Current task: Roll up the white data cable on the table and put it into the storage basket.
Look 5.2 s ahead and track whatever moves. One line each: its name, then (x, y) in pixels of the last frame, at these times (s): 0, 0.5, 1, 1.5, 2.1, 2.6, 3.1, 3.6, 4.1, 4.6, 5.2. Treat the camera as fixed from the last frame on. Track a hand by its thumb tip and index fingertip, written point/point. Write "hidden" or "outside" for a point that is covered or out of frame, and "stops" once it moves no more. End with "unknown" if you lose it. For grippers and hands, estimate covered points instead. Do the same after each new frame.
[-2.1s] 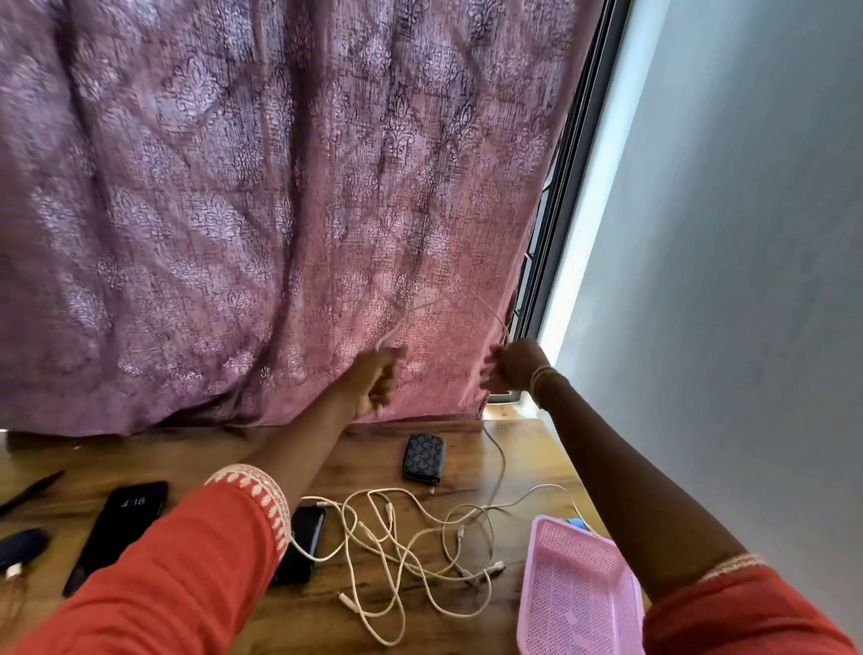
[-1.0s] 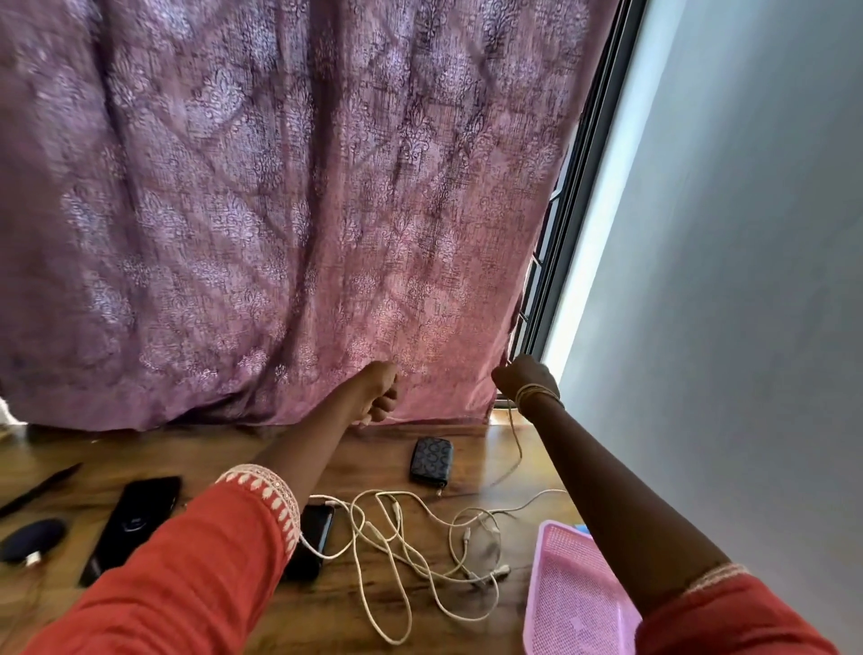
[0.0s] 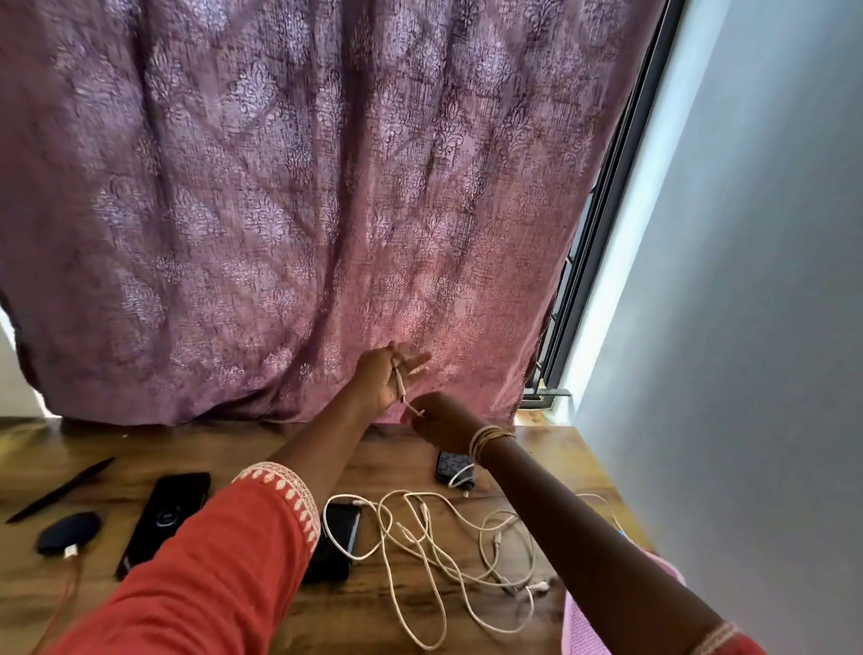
white data cable: (409, 402) (411, 362) (392, 382) (378, 387) (387, 392) (361, 446) (371, 445) (359, 436) (363, 465) (361, 456) (366, 457)
left hand: (396, 353)/(408, 351) (404, 368)/(426, 382) (375, 346)/(396, 345) (379, 365)/(386, 368) (374, 389)/(407, 383) (367, 420)/(373, 429) (370, 436)/(400, 443) (355, 411)/(352, 407) (375, 455)/(388, 480) (373, 438)/(368, 455) (369, 414)/(368, 440)
right hand: (418, 416)/(414, 421) (429, 352)/(426, 357) (416, 405)/(410, 415) (389, 399)/(393, 404) (437, 401)/(422, 402) (374, 449)/(379, 458) (401, 416)/(398, 421) (384, 480)/(383, 479) (375, 438)/(379, 436) (376, 433)/(384, 450) (379, 447)/(376, 448)

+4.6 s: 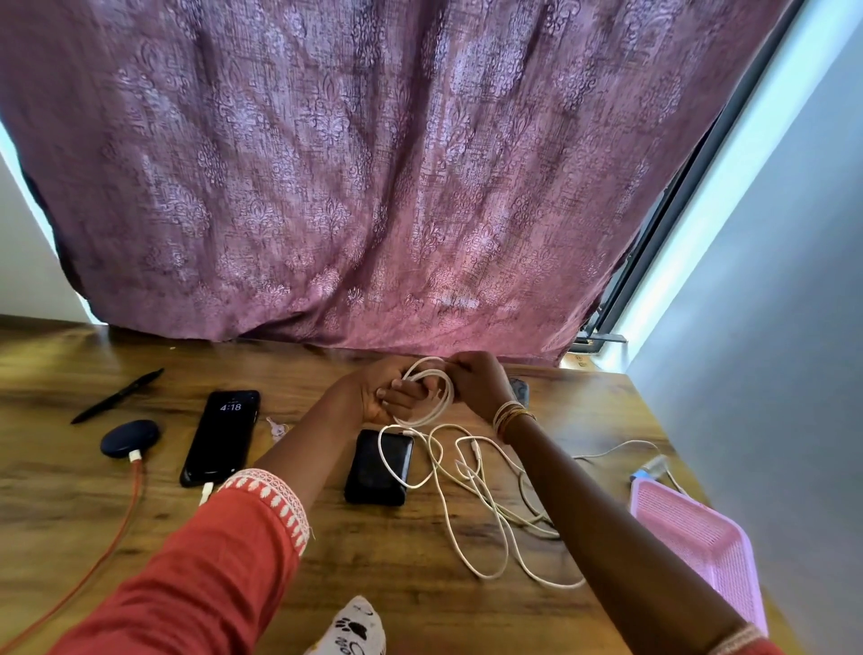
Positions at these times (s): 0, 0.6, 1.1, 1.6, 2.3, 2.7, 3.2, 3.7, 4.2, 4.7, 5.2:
white data cable: (426, 390) (429, 392) (433, 395) (432, 381) (428, 394) (444, 392) (458, 402) (520, 443) (633, 505) (647, 526) (617, 533)
left hand: (443, 374)/(438, 391) (433, 347)/(433, 375) (442, 344)/(448, 375) (424, 376)/(429, 384) (441, 362)/(440, 384) (446, 365)/(444, 390) (454, 377)/(455, 389) (517, 431)/(523, 439) (629, 495)/(631, 490) (669, 521)/(652, 511) (637, 495)/(633, 478)
right hand: (440, 367)/(447, 385) (442, 382)/(439, 383) (432, 392)/(431, 400) (424, 390)/(419, 369) (439, 377)/(441, 383) (445, 391)/(441, 390) (473, 384)/(465, 394) (568, 428)/(547, 436) (686, 507)/(673, 505) (697, 512)/(694, 510) (667, 514)/(668, 505)

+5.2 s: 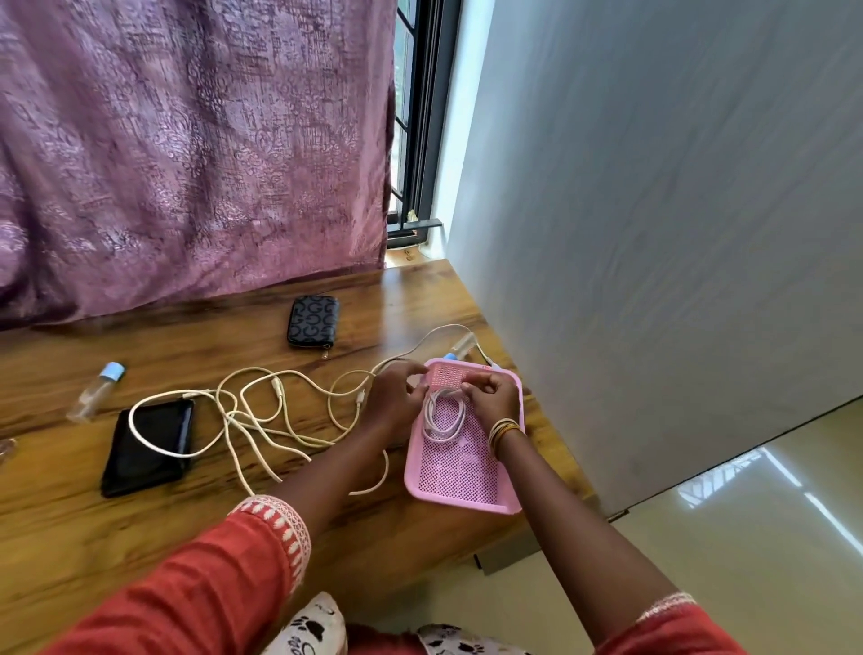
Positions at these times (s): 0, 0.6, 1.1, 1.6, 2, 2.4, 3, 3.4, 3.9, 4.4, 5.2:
white data cable: (229, 421) (229, 421) (231, 431) (208, 319) (263, 228) (224, 217) (143, 307) (148, 262) (150, 277) (149, 295) (130, 308)
left hand: (428, 384)/(426, 369) (305, 365)/(320, 362) (210, 391)/(244, 384) (193, 322)/(197, 355) (167, 254)/(162, 284) (130, 223)/(162, 225) (147, 248)/(148, 271) (135, 247)/(173, 266) (137, 213)/(144, 217) (159, 295)/(193, 314) (142, 266)/(132, 278)
right hand: (464, 389)/(466, 380) (351, 383)/(346, 376) (247, 410)/(241, 430) (276, 293)/(261, 306) (304, 214)/(315, 224) (279, 264)/(266, 247) (129, 328)/(140, 332) (187, 215)/(180, 213) (189, 319)/(168, 314) (161, 277)/(175, 277) (157, 325)/(155, 338)

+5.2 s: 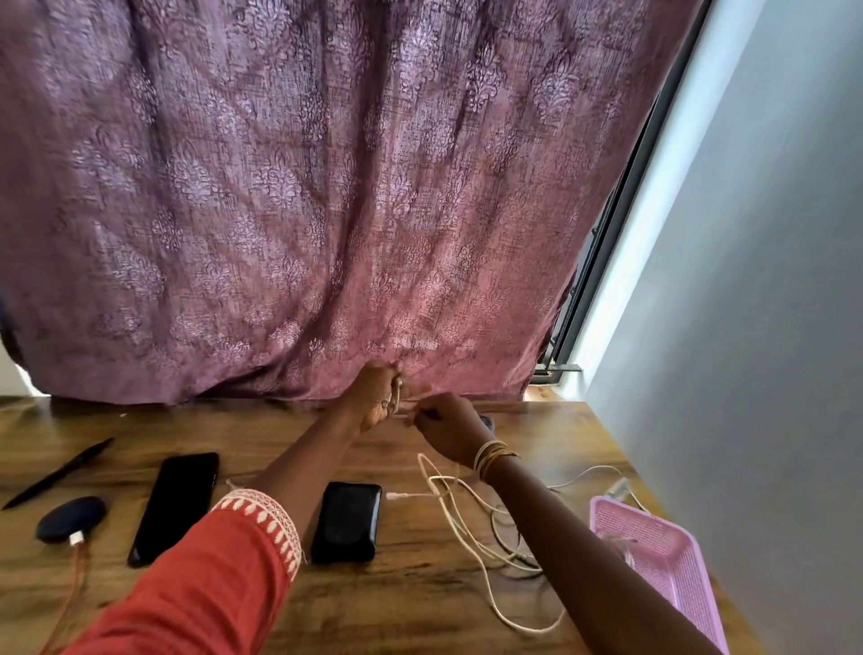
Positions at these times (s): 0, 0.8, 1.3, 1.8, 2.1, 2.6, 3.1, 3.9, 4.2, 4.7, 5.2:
white data cable: (396, 398) (403, 386) (395, 424) (410, 450) (412, 438) (408, 438) (409, 428) (410, 430) (422, 429) (440, 441) (482, 454)
left hand: (402, 369)/(402, 377) (409, 369)/(435, 365) (409, 393)/(423, 403) (432, 430)/(435, 459) (416, 418)/(423, 436) (418, 416)/(414, 434) (420, 383)/(414, 411) (423, 384)/(411, 410) (424, 400)/(424, 418) (446, 404)/(440, 435) (480, 414)/(464, 447)
right hand: (417, 415)/(410, 425) (457, 419)/(442, 407) (426, 443)/(413, 446) (441, 401)/(432, 401) (447, 401)/(436, 401) (431, 410)/(424, 408) (428, 414)/(424, 419) (425, 421)/(417, 418) (431, 410)/(432, 411) (451, 420)/(444, 419) (477, 455)/(483, 456)

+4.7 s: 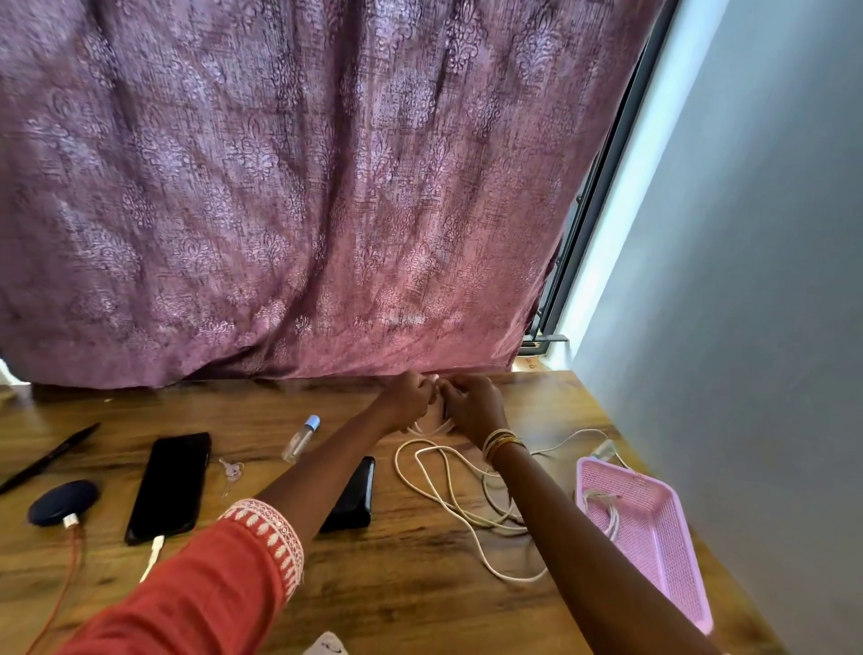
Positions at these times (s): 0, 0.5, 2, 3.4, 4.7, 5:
white data cable: (430, 409) (475, 419) (667, 522) (648, 529) stops
beige data cable: (472, 506) (472, 506) (472, 506) (489, 492) (526, 348) (551, 358)
left hand: (435, 373)/(431, 404) (469, 382)/(454, 414) (623, 512)/(617, 508) (462, 473)/(470, 472) (490, 401)/(493, 401) (487, 350)/(494, 368)
right hand: (441, 388)/(434, 388) (467, 422)/(473, 422) (661, 499)/(656, 493) (514, 494)/(510, 495) (554, 323)/(541, 317) (585, 310)/(578, 306)

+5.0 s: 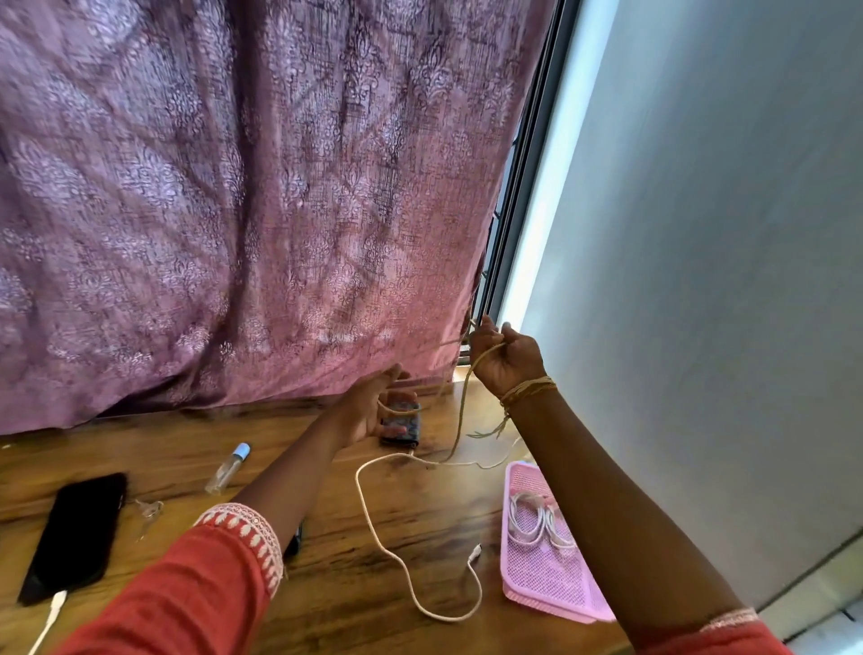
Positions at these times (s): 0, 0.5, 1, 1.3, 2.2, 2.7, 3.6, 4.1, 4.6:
beige data cable: (461, 371) (463, 373) (408, 326) (404, 291) (395, 326) (360, 373) (328, 386) (358, 367) (326, 358)
left hand: (404, 366)/(414, 383) (403, 379)/(416, 392) (372, 329)/(379, 342) (360, 351)/(354, 365) (326, 332)/(327, 344) (327, 376)/(336, 365) (321, 352)/(334, 341) (338, 368)/(373, 368) (312, 336)/(328, 326)
right hand: (494, 323)/(484, 320) (471, 314)/(464, 309) (410, 358)/(413, 331) (435, 291)/(423, 295) (416, 350)/(411, 354) (352, 372)/(356, 367) (344, 408)/(344, 419) (383, 342)/(385, 341) (374, 428)/(372, 419)

